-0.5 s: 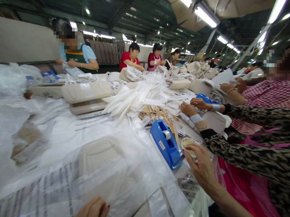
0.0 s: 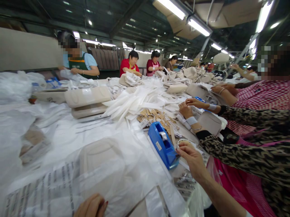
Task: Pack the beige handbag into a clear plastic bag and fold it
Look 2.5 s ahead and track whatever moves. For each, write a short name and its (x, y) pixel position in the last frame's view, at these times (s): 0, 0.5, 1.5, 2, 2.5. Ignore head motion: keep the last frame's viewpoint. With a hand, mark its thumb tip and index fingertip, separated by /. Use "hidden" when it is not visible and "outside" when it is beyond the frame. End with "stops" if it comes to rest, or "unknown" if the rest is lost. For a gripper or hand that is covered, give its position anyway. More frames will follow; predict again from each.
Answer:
clear plastic bag with printed text: hidden (81, 186) (80, 198) (77, 196) (81, 199)
right hand: (178, 151)/(178, 156) (182, 173)/(184, 178) (110, 192)/(115, 179) outside outside

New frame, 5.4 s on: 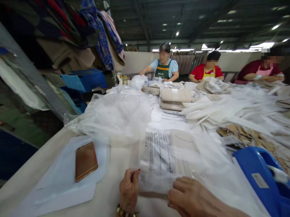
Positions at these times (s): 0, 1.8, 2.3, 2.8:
right hand: (176, 200)/(178, 209) outside outside (209, 208)/outside

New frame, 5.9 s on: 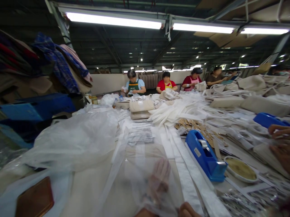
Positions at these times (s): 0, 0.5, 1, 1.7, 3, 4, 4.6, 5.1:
clear plastic bag with printed text: (144, 169) (138, 174) (131, 180) (138, 171) (139, 171) (140, 168) (140, 159) (139, 162)

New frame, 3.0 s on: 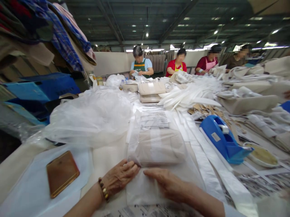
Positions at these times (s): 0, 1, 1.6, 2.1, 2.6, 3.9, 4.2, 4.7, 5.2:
clear plastic bag with printed text: (158, 151) (160, 149) (158, 141) (158, 143) (157, 145) (161, 140) (157, 140) (157, 137) (158, 138)
left hand: (132, 172)/(141, 171) (124, 184)/(142, 171) (135, 162)/(138, 165) (133, 152)/(134, 158) (133, 150)/(129, 152) (163, 145)/(158, 148) (161, 145)/(158, 147) (161, 148)/(157, 147) (161, 147)/(156, 146)
right hand: (162, 182)/(146, 174) (192, 169)/(185, 173) (186, 156)/(188, 168) (185, 147)/(187, 160) (186, 149)/(184, 156) (178, 158)/(171, 151) (185, 143)/(182, 136) (245, 141)/(241, 142) (261, 147)/(255, 153)

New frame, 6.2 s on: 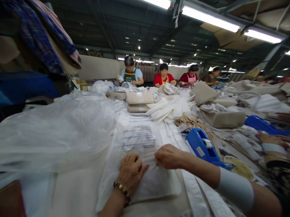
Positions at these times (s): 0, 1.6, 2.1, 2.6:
right hand: (159, 163)/(159, 164) (223, 153)/(222, 161) (237, 181)/(232, 188) (175, 200)/(176, 210)

